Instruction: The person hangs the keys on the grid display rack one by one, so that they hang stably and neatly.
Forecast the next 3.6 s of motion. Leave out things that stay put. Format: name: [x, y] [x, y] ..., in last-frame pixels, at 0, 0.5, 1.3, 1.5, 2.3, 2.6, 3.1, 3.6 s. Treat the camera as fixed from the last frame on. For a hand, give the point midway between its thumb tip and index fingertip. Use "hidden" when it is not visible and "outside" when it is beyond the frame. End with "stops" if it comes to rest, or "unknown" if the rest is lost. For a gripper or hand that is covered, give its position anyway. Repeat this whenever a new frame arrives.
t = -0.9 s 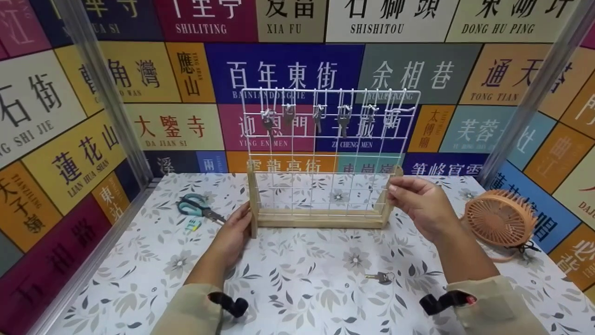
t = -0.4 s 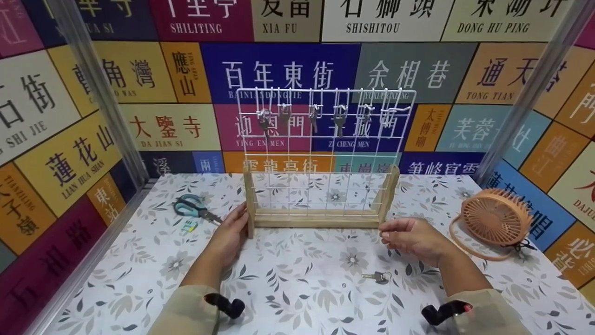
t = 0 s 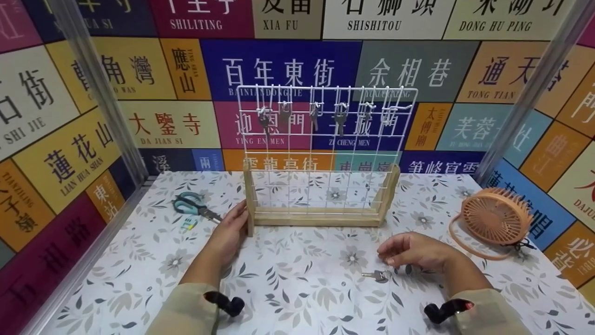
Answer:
silver keys on a ring: [377, 275] [377, 275] [379, 257] [381, 232] [414, 135] [411, 119] [390, 123] [390, 123]
right hand: [390, 254] [392, 267] [384, 240] [386, 216] [425, 113] [422, 96] [420, 108] [414, 147]

